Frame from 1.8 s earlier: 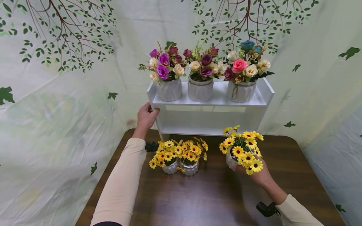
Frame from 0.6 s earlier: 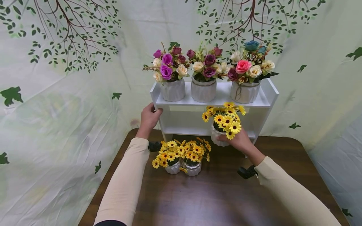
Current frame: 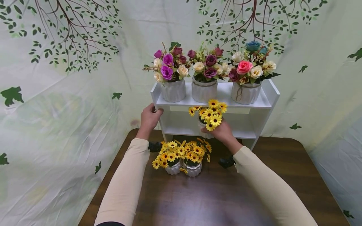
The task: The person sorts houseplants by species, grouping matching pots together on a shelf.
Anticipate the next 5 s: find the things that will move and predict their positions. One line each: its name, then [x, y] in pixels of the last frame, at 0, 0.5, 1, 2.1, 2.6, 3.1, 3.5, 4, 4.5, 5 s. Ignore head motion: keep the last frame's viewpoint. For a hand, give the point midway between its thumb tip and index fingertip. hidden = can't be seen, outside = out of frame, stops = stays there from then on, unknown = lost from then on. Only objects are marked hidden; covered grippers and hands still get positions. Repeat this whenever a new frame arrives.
white pot of yellow daisies: [209, 120] [194, 118] [186, 118] [180, 119] stops
right hand: [200, 123] [186, 116] [181, 116] [175, 116] [183, 122] [205, 145] [216, 170] [199, 170] [190, 162] [187, 161]

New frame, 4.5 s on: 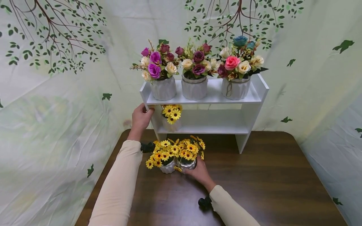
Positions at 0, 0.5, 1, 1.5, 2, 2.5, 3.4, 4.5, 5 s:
twine-tied white pot of yellow daisies: [188, 156] [189, 156] [191, 155] [210, 154] [227, 149] [229, 137] [212, 122] [198, 116] [197, 116]
right hand: [184, 161] [181, 160] [183, 161] [202, 160] [219, 155] [223, 143] [204, 126] [192, 114] [191, 114]

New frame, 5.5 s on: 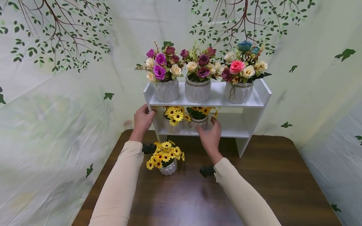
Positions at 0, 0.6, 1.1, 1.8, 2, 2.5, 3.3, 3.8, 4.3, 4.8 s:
white pot of yellow daisies: [166, 158] [166, 158] [166, 158] [166, 157] [166, 158] [166, 158] [177, 160] [218, 168] [247, 166] [249, 152]
right hand: [199, 121] [199, 157] [181, 162] [167, 164] [165, 165] [161, 161] [171, 165] [210, 172] [238, 170] [240, 152]

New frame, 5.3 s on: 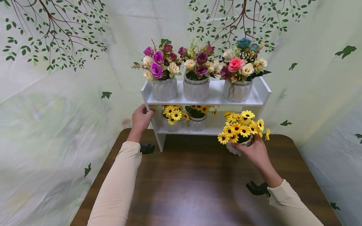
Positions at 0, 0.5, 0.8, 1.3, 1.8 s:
white pot of yellow daisies: [241, 132] [238, 122] [235, 119] stops
right hand: [235, 134] [229, 122] [227, 119] stops

